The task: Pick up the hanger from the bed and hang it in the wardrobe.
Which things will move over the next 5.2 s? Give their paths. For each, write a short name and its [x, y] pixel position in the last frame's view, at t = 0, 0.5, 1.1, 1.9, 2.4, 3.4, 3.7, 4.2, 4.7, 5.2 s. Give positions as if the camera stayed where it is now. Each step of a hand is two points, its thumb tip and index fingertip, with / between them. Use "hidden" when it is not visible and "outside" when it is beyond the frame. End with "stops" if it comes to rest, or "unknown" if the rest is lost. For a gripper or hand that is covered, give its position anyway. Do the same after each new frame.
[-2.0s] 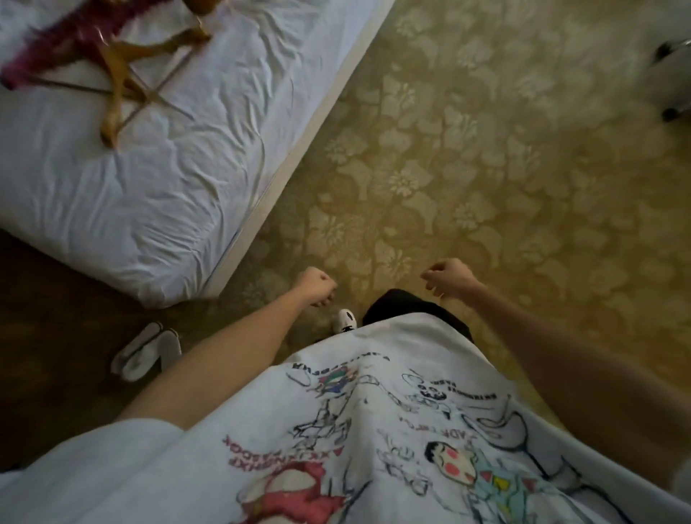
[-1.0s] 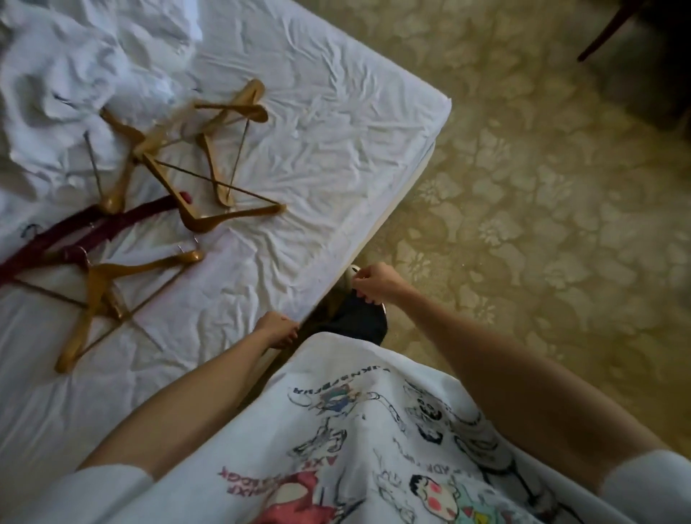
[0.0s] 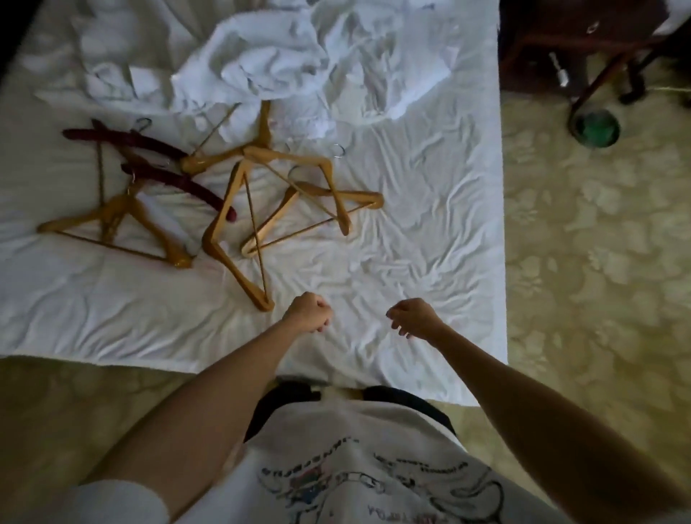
wooden hanger with worn end: [213, 245] [213, 245] [211, 242] [266, 223] [234, 260] outside outside outside outside hidden
light wooden hanger: [323, 164] [323, 164] [323, 165] [348, 199] [291, 224] outside outside outside outside hidden
left hand: [327, 309]/[330, 315] [289, 266]/[293, 273] [243, 260]/[236, 273] [297, 248]/[300, 261] [256, 266]/[282, 275] outside outside outside outside unknown
right hand: [395, 317]/[392, 322] [350, 227]/[349, 231] [331, 196]/[334, 190] [339, 233]/[346, 247] [301, 265]/[316, 278] outside outside outside outside unknown

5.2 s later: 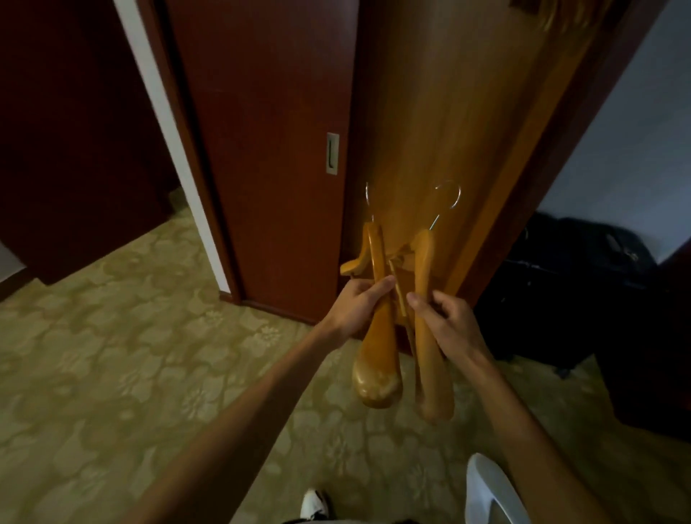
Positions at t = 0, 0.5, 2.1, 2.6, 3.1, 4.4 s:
wooden hanger with worn end: [377, 254] [437, 115] outside outside outside hidden
light wooden hanger: [423, 259] [468, 114] hidden hidden outside hidden
left hand: [392, 276]/[397, 301] [444, 131]/[446, 156] outside outside outside [386, 292]/[381, 288]
right hand: [410, 293]/[411, 316] [453, 135]/[451, 156] unknown

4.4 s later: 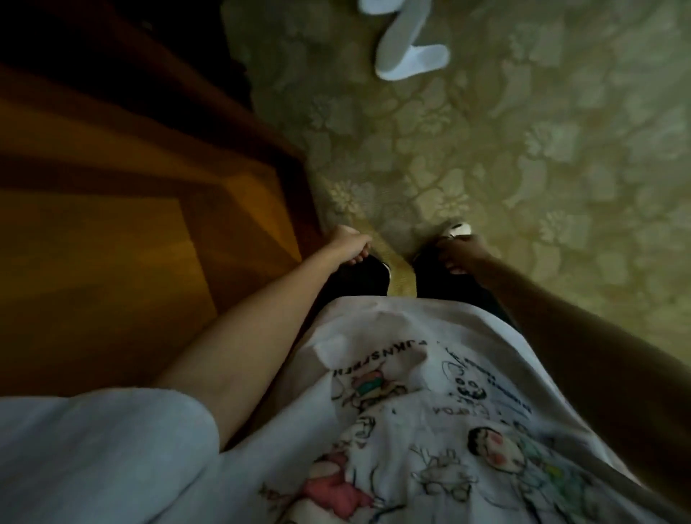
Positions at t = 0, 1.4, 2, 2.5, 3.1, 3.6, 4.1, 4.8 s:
left hand: [368, 239]/[369, 250] outside outside outside outside outside outside outside
right hand: [441, 243]/[441, 251] outside outside outside outside outside outside outside

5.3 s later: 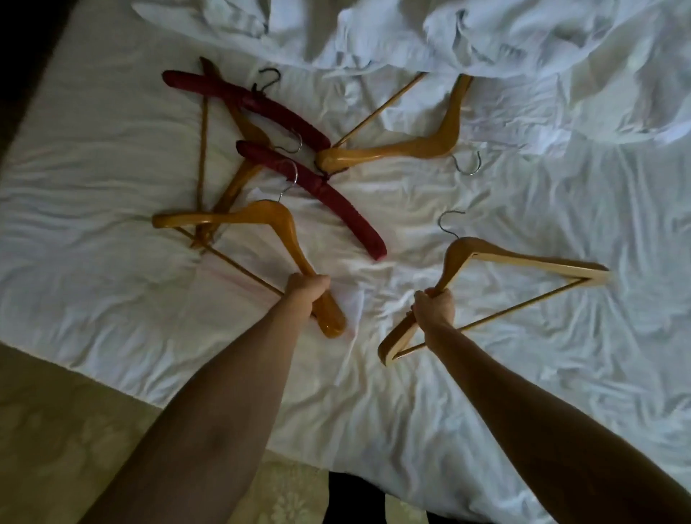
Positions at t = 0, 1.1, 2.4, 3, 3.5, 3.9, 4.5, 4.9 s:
glossy wide wooden hanger: [272, 214] [271, 393] hidden hidden hidden hidden hidden hidden
wooden hanger with bar: [464, 250] [520, 406] hidden hidden hidden hidden hidden hidden
left hand: [328, 279]/[314, 286] outside unknown
right hand: [419, 296]/[424, 293] outside unknown

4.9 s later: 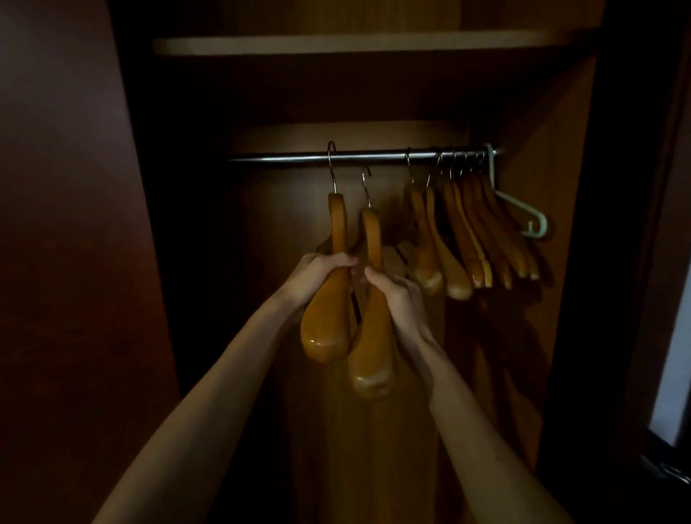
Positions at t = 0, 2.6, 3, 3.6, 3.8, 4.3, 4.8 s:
left hand: [357, 258]/[359, 274] outside outside unknown
right hand: [367, 271]/[358, 279] outside outside unknown

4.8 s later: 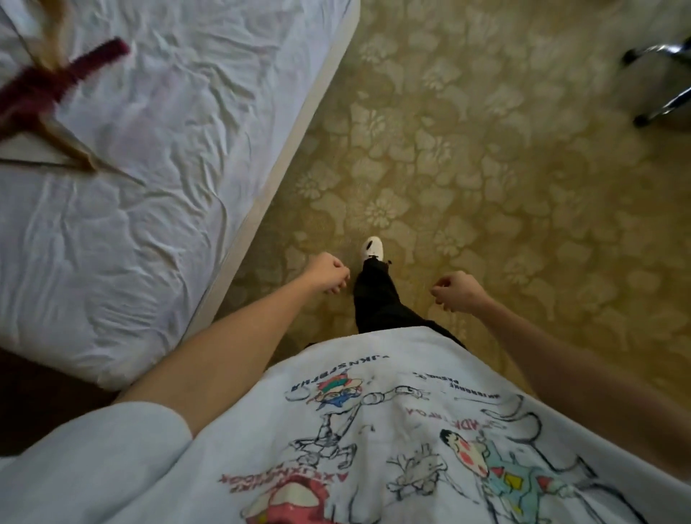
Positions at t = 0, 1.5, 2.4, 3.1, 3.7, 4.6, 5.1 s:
red padded hanger: [70, 73] [70, 73] [70, 73] [68, 77] [82, 78] outside outside
wide wooden hanger: [52, 16] [52, 16] [52, 16] [52, 16] outside outside outside
left hand: [345, 271]/[348, 281] outside [94, 14]/[105, 14] [93, 50]/[108, 73] [114, 61]/[125, 78] outside outside
right hand: [435, 289]/[436, 298] outside outside [57, 30]/[69, 38] outside outside outside

